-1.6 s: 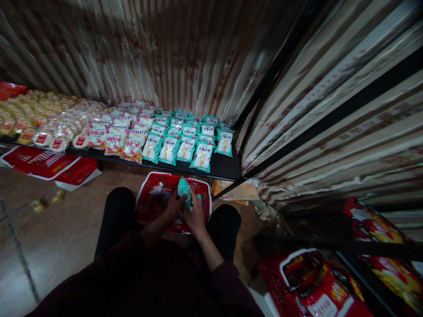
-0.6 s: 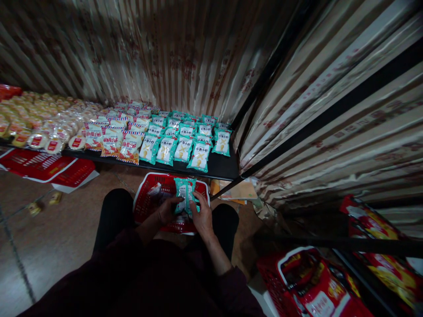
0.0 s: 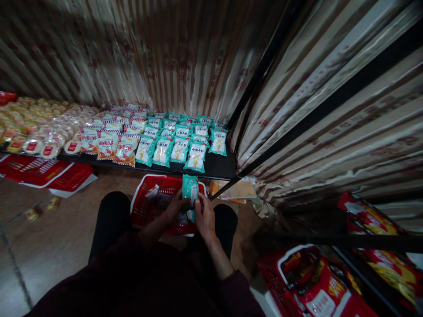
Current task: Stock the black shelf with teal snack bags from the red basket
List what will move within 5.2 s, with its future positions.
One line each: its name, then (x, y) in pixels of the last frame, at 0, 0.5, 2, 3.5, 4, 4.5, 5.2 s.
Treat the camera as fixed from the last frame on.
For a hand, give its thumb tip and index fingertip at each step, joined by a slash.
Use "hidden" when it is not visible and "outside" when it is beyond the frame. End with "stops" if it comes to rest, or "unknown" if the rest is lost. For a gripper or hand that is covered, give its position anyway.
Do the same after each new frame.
teal snack bag: (190, 195) (196, 195) (221, 170) (222, 150) stops
left hand: (191, 200)/(191, 191) (192, 199)/(193, 189) (214, 182)/(216, 170) (218, 160)/(217, 151) (219, 157)/(214, 148) (219, 152)/(213, 144) (219, 152)/(214, 143)
right hand: (198, 201)/(197, 193) (193, 203)/(200, 191) (226, 176)/(226, 170) unknown

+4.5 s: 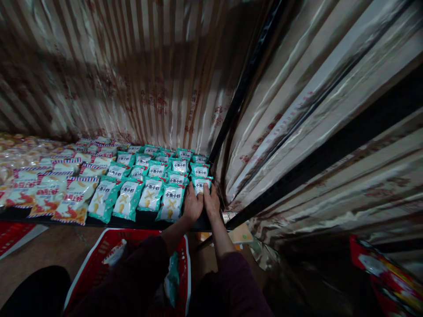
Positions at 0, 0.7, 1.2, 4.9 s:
teal snack bag: (201, 188) (201, 187) (201, 188) (195, 196)
teal snack bag: (172, 279) (172, 279) (172, 279) (159, 261)
left hand: (199, 194)/(192, 182) (199, 194)/(193, 182) (199, 194)/(192, 183) (153, 289)/(152, 273)
right hand: (207, 184)/(209, 183) (206, 186)/(205, 186) (206, 187)/(212, 185) (149, 270)/(152, 267)

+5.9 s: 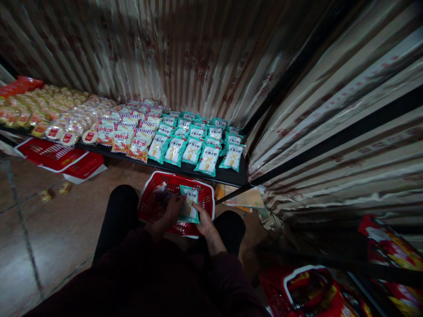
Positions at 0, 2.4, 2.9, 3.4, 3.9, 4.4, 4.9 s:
teal snack bag: (189, 203) (187, 200) (189, 198) (184, 194) (182, 195) (183, 196) (186, 196)
left hand: (184, 196)/(184, 195) (185, 187)/(185, 191) (182, 193)/(179, 188) (187, 196)/(187, 192) (181, 193)/(185, 194) (186, 197)/(185, 192) (185, 198)/(185, 192)

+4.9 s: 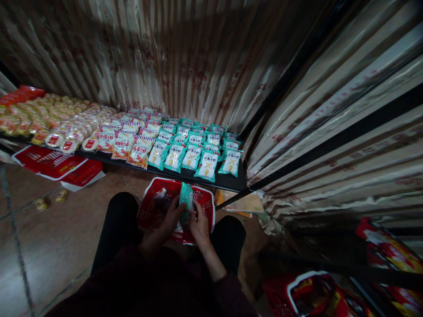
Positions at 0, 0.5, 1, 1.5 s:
teal snack bag: (186, 203) (196, 203) (199, 203) (208, 202)
left hand: (185, 204)/(184, 198) (191, 210)/(189, 198) (194, 213)/(192, 198) (198, 213)/(202, 198)
right hand: (192, 209)/(192, 200) (198, 208)/(198, 199) (204, 207)/(202, 200) (214, 206)/(211, 198)

